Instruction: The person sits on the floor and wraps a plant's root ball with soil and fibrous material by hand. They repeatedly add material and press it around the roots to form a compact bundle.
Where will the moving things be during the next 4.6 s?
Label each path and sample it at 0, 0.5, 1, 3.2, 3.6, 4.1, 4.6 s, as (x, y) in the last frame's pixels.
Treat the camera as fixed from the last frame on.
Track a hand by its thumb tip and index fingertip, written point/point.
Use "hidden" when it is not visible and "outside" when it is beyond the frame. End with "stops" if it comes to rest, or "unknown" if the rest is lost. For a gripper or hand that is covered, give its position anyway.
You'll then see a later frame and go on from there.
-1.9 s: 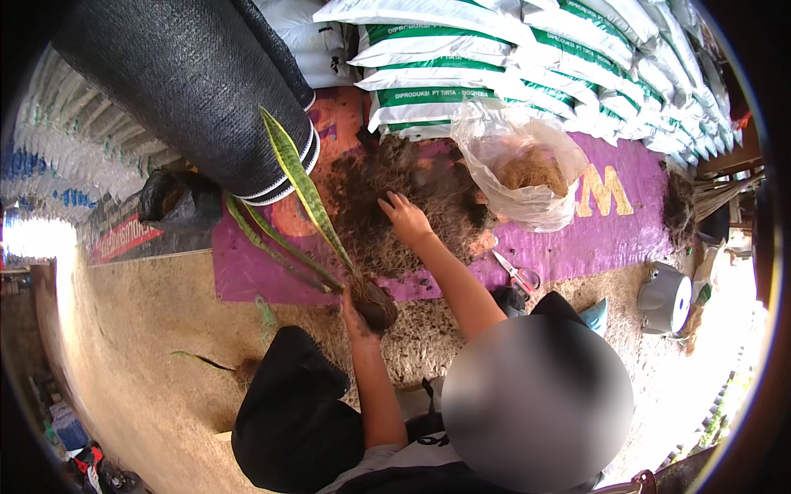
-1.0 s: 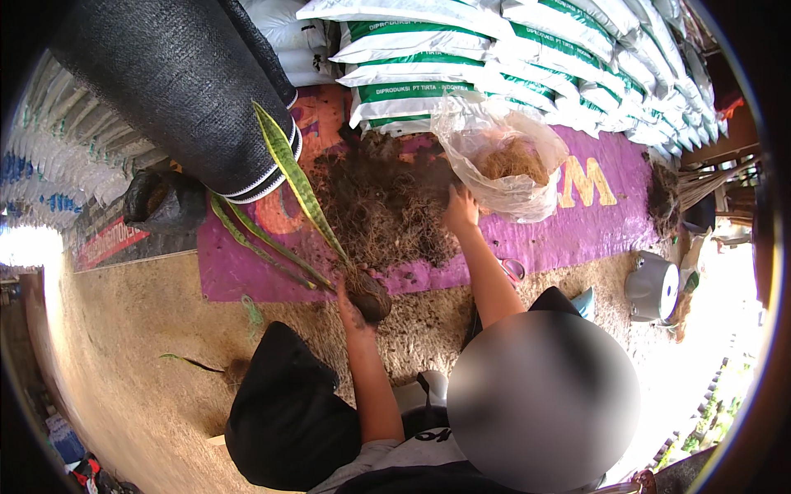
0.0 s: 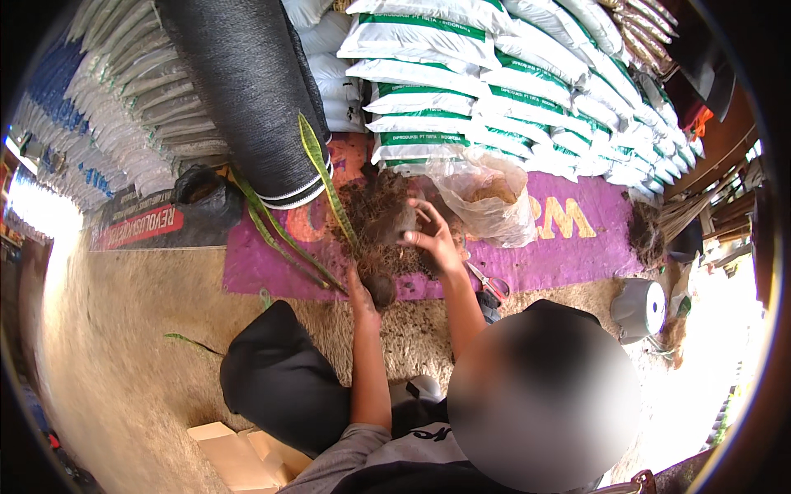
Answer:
snake plant with soil root ball: (376, 282) (380, 281) (370, 280) (385, 282) (393, 264) (389, 272) (373, 289)
handful of dark soil: (408, 221) (394, 262) (405, 277) hidden hidden hidden hidden
left hand: (346, 265)/(361, 257) (348, 267)/(368, 252) (369, 266)/(358, 257) (354, 271)/(374, 261) (343, 271)/(370, 249) (348, 269)/(380, 244) (333, 268)/(378, 244)
right hand: (405, 236)/(408, 203) (390, 289)/(399, 244) (393, 292)/(404, 265) (389, 287)/(398, 253) (379, 286)/(409, 240) (387, 289)/(404, 242) (383, 297)/(383, 266)

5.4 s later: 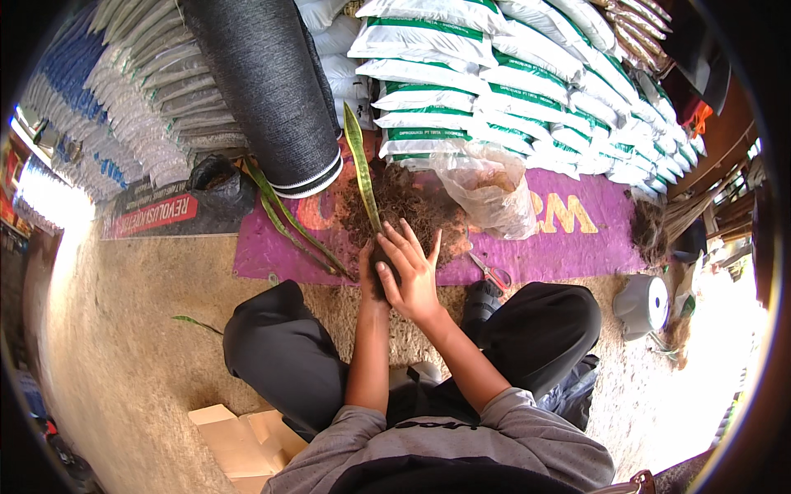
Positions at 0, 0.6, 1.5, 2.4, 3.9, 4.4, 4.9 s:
snake plant with soil root ball: (381, 259) (383, 256) (393, 243) (374, 261) (408, 240) (390, 257) (409, 241)
left hand: (360, 244)/(389, 230) (359, 240)/(386, 234) (350, 242)/(374, 225) (343, 255)/(364, 231) (343, 238)/(373, 217) (353, 244)/(383, 228) (353, 242)/(368, 221)
right hand: (382, 265)/(384, 236) (380, 269)/(385, 238) (382, 254)/(403, 220) (363, 275)/(375, 238) (386, 249)/(416, 220) (375, 265)/(396, 226) (392, 246)/(416, 218)

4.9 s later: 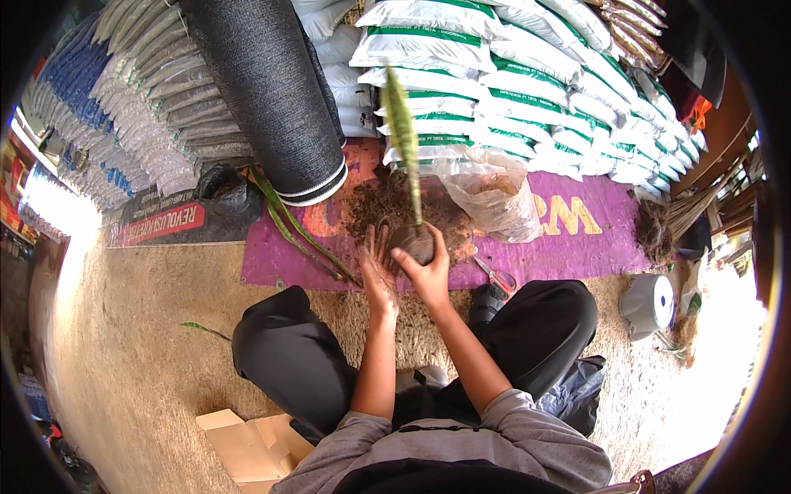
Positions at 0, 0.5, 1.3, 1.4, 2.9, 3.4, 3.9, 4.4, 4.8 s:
snake plant with soil root ball: (414, 245) (404, 250) (391, 259) (387, 252) (390, 267) (402, 269) (399, 277) (368, 272) (372, 268)
left hand: (360, 246)/(374, 226) (370, 244)/(396, 232) (358, 248)/(389, 232) (360, 249)/(390, 233) (363, 246)/(390, 234) (376, 247)/(400, 237) (370, 253)/(399, 239) (360, 256)/(387, 237) (348, 258)/(378, 232)
right hand: (397, 250)/(420, 222) (385, 264)/(412, 226) (391, 263)/(402, 230) (389, 263)/(395, 235) (463, 231)/(474, 185) (409, 196)/(441, 160) (395, 217)/(415, 173) (374, 265)/(402, 210) (373, 263)/(384, 210)

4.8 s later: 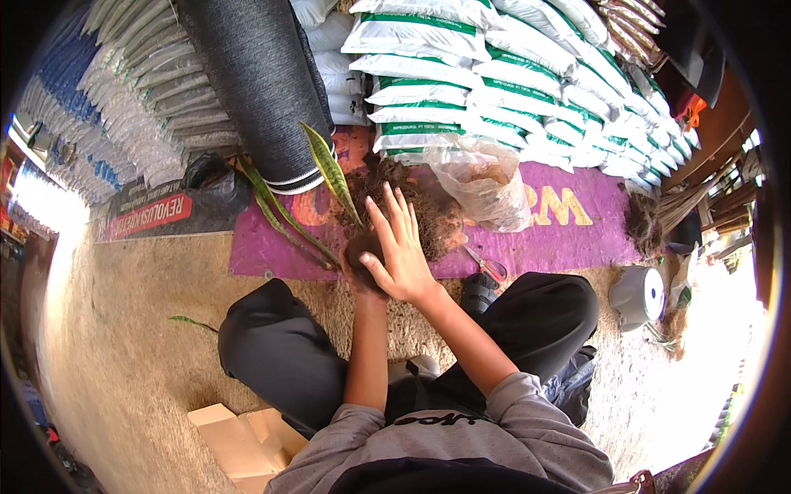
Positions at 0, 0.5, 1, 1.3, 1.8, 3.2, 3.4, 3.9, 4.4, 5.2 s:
snake plant with soil root ball: (363, 257) (364, 259) (365, 254) (357, 254) (358, 255) (351, 253) (369, 246) (405, 237) (384, 249) (414, 233)
left hand: (338, 247)/(368, 221) (341, 250)/(366, 224) (330, 247)/(358, 227) (323, 246)/(345, 226) (320, 251)/(344, 231) (317, 250)/(339, 230) (343, 240)/(368, 219) (348, 236)/(366, 217) (346, 242)/(377, 222) (356, 241)/(367, 217)
right hand: (364, 252)/(376, 197) (376, 251)/(388, 203) (398, 248)/(407, 225) (387, 269)/(390, 253) (385, 269)/(391, 253) (392, 233)/(400, 200) (370, 255)/(368, 222) (391, 235)/(408, 208) (383, 251)/(396, 214) (393, 236)/(417, 206)

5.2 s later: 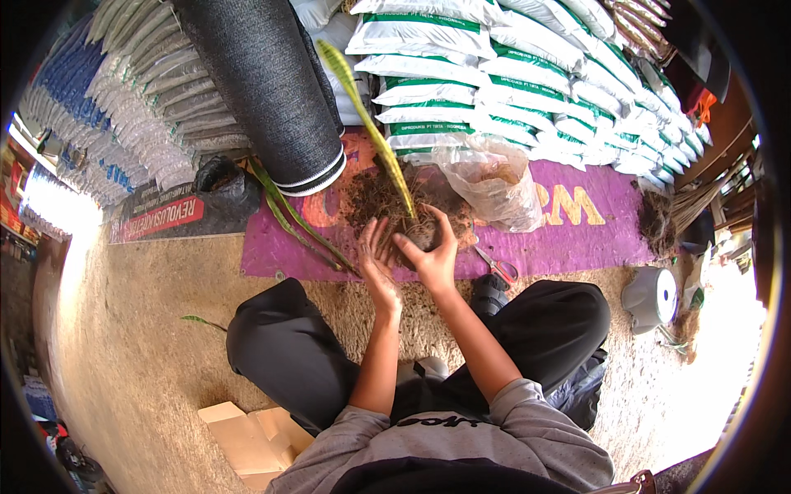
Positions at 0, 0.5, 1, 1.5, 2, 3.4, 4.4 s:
snake plant with soil root ball: (417, 236) (396, 259) (402, 236) (397, 248) (393, 252) (386, 250) (389, 257)
left hand: (359, 245)/(370, 220) (364, 243)/(385, 237) (356, 241)/(369, 219) (363, 244)/(387, 224) (362, 245)/(381, 230) (358, 237)/(391, 226) (371, 244)/(383, 235)
right hand: (395, 239)/(420, 209) (395, 251)/(400, 222) (387, 249)/(412, 208) (386, 255)/(404, 217) (377, 256)/(393, 223) (387, 259)/(395, 226) (390, 259)/(403, 218)

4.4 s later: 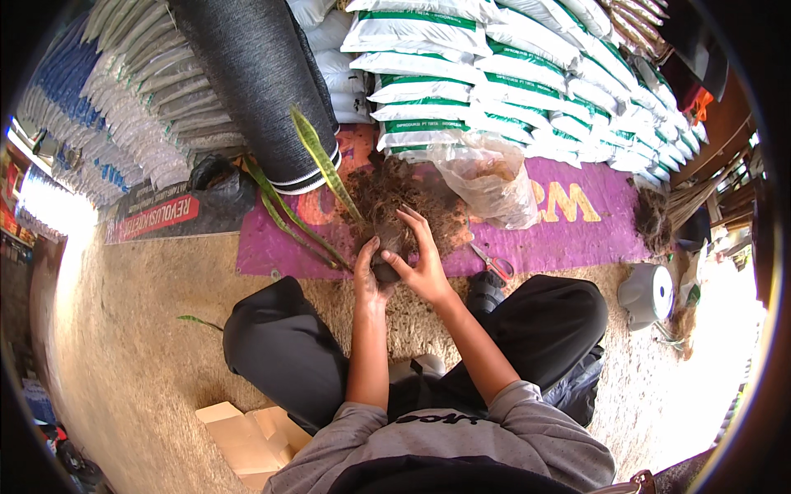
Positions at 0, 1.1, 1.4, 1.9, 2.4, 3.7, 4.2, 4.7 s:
snake plant with soil root ball: (387, 251) (392, 249) (420, 237) (399, 245) (416, 241) (570, 268) (497, 250) (373, 246)
left hand: (369, 238)/(381, 229) (361, 237)/(391, 230) (365, 228)/(384, 216) (371, 236)/(394, 227) (393, 230)/(414, 221) (556, 240)/(577, 246) (484, 217)/(501, 219) (359, 222)/(377, 219)
right hand: (388, 253)/(401, 212) (386, 257)/(397, 225) (406, 233)/(426, 209) (396, 252)/(405, 223) (412, 244)/(426, 213) (565, 271)/(594, 256) (505, 251)/(528, 219) (481, 237)/(479, 233)

